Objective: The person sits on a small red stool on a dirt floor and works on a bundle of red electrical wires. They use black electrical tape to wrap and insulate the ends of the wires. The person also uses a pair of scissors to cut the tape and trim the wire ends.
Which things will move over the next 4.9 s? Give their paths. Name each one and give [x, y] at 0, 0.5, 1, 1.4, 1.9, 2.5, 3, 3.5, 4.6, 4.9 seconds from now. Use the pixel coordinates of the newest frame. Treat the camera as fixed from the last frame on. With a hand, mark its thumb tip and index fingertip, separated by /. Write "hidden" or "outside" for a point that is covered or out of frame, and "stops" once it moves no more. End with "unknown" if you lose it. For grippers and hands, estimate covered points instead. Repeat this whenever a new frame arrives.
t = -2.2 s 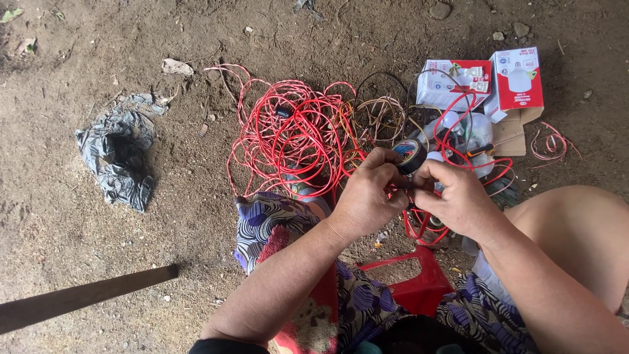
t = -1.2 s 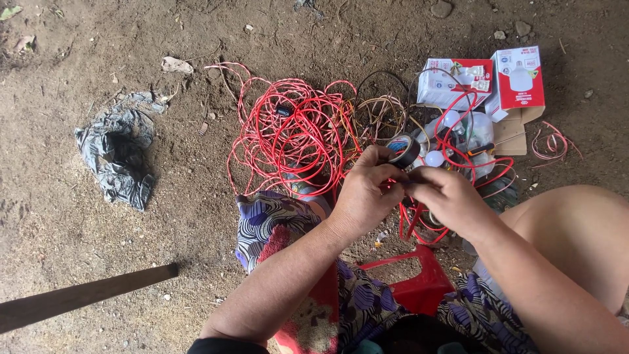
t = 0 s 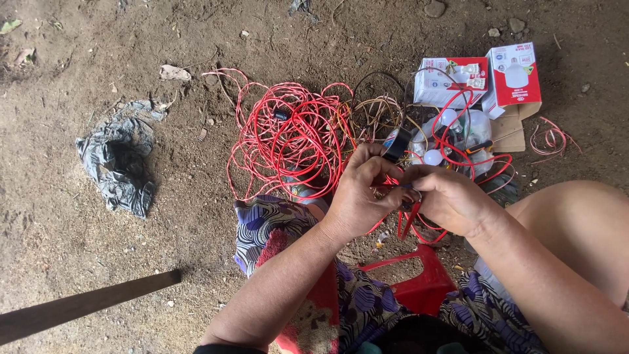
black electrical tape roll: [396, 146] [391, 144] [391, 148] [393, 151] [390, 152] [400, 155] [397, 155] [396, 154] [398, 158] [401, 159]
right hand: [412, 183]/[401, 180] [411, 190]/[402, 183] [408, 189]/[409, 184] [414, 194]/[410, 185] [410, 187]/[409, 185] [413, 182]/[400, 187] [412, 178]/[398, 185] [404, 188]/[391, 190] [403, 189]/[403, 183] [404, 188]/[408, 185]

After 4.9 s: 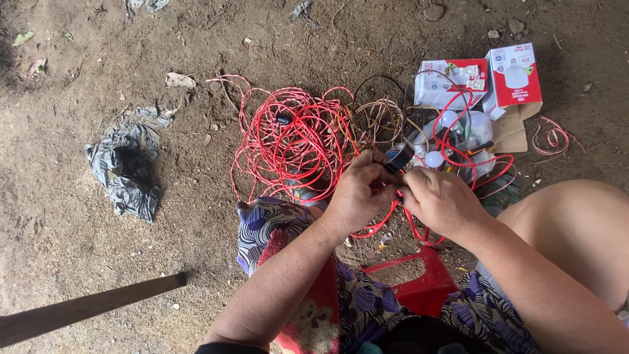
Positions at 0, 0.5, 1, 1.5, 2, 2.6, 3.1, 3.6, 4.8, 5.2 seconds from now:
black electrical tape roll: [399, 157] [397, 152] [405, 158] [395, 155] [407, 159] [404, 162] [397, 156] [423, 169] [423, 219] [424, 219]
red electrical wires: [399, 200] [405, 199] [407, 204] [403, 195] [412, 199] [401, 206] [395, 201] [391, 193] [397, 202] [398, 202]
left hand: [393, 188]/[393, 183] [396, 187]/[396, 182] [396, 191]/[397, 184] [391, 186]/[392, 180] [402, 192]/[405, 187] [407, 185]/[400, 173] [402, 173]/[395, 164] [378, 181]/[379, 167] [391, 193]/[394, 174] [392, 191]/[392, 178]
right hand: [403, 186]/[407, 184] [413, 180]/[396, 180] [412, 187]/[399, 184] [413, 175]/[410, 156] [419, 161]/[417, 162] [422, 168]/[422, 166] [414, 181]/[415, 179] [439, 162]/[437, 159] [403, 195]/[393, 191] [405, 192]/[396, 191]

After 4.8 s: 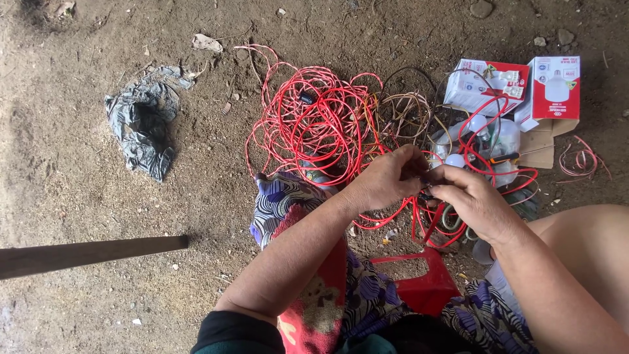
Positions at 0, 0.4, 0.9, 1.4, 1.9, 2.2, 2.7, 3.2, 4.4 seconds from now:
left hand: [419, 186]/[424, 167] [422, 183]/[423, 171] [421, 185]/[424, 179] [416, 175]/[423, 163] [414, 182]/[426, 168] [413, 184]/[422, 170] [417, 184]/[421, 178] [423, 194]/[427, 183] [417, 186]/[420, 179]
right hand: [431, 190]/[420, 184] [434, 187]/[424, 185] [435, 185]/[431, 174] [438, 183]/[433, 179] [426, 191]/[430, 184] [420, 197]/[428, 192] [427, 191]/[433, 189] [428, 198]/[429, 192] [430, 192]/[426, 185]

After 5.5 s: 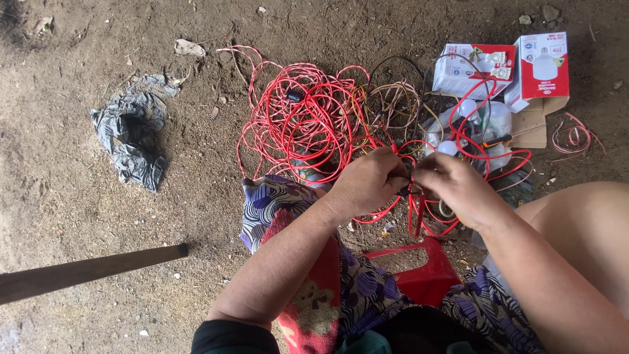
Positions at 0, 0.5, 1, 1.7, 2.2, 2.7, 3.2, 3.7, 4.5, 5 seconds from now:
black electrical tape roll: hidden hidden [425, 150] [422, 152] [429, 150] [424, 160] [436, 170] [435, 174] [446, 140] [447, 141]
red electrical wires: [412, 191] [416, 192] [416, 188] [413, 187] [413, 184] [402, 187] [402, 184] [402, 186] [424, 177] [433, 161]
left hand: [402, 182]/[402, 175] [410, 181]/[411, 178] [405, 178]/[401, 160] [403, 171]/[407, 167] [408, 174]/[410, 167] [404, 163]/[404, 161] [406, 168]/[405, 164] [413, 161]/[414, 167] [429, 164]/[426, 164] [427, 154]/[428, 153]
right hand: [414, 178]/[412, 176] [416, 164]/[410, 169] [428, 159]/[428, 153] [420, 172]/[428, 166] [433, 164]/[434, 156] [417, 187]/[427, 181] [440, 200]/[444, 180] [438, 199]/[435, 181] [460, 146]/[459, 137] [472, 156]/[478, 160]

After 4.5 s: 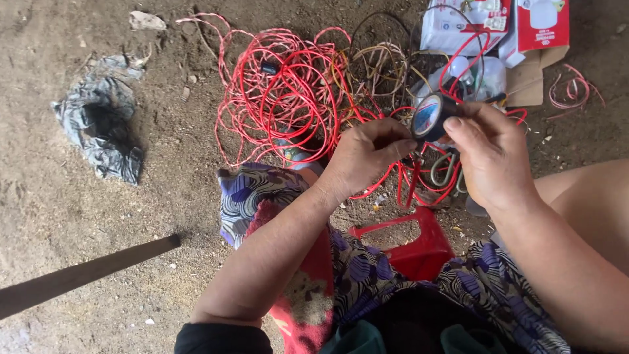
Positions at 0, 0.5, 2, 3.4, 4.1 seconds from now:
black electrical tape roll: [433, 117] [435, 115] [426, 103] [422, 100] [416, 104]
red electrical wires: [410, 162] [421, 139] [400, 148] [398, 149] [396, 151]
scissors with gray-green handles: [450, 165] [450, 165] [515, 192] [476, 177] [475, 180]
left hand: [415, 146]/[412, 146] [413, 133]/[415, 130] [381, 133]/[405, 115] [384, 135]/[405, 123] [383, 135]/[402, 128]
right hand: [450, 124]/[448, 113] [463, 123]/[470, 126] [497, 212]/[482, 163] [479, 197]/[454, 173] [470, 200]/[451, 168]

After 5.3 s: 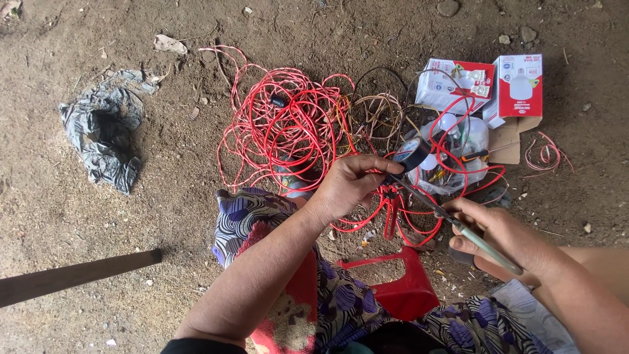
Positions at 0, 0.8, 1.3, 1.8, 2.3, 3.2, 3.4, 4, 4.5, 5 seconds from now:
black electrical tape roll: [412, 154] [411, 158] [406, 152] [410, 138] [409, 140] [383, 128] [387, 131] [398, 129] [421, 138] [411, 162]
red electrical wires: [390, 193] [388, 194] [387, 195] [398, 190] [394, 191] [399, 164] [398, 163] [412, 151] [417, 175] [398, 188]
scissors with gray-green handles: [456, 223] [444, 225] [452, 231] [504, 200] [502, 185] [455, 176] [448, 170] [460, 162] [487, 137] hidden
left hand: [381, 178]/[399, 170] [378, 182]/[398, 173] [380, 183]/[400, 168] [390, 177]/[405, 150] [387, 184]/[403, 154] [369, 177]/[378, 143] [376, 172]/[383, 146] [390, 160]/[391, 148] [409, 170]/[414, 159] [396, 177]/[401, 170]
right hand: [448, 244]/[439, 215] [443, 234]/[435, 229] [439, 246]/[433, 227] [428, 207]/[439, 180] [412, 202]/[424, 172] [450, 203]/[453, 200] [437, 205]/[449, 197] [443, 192]/[461, 190] [448, 142]/[451, 138] [415, 166]/[400, 150]

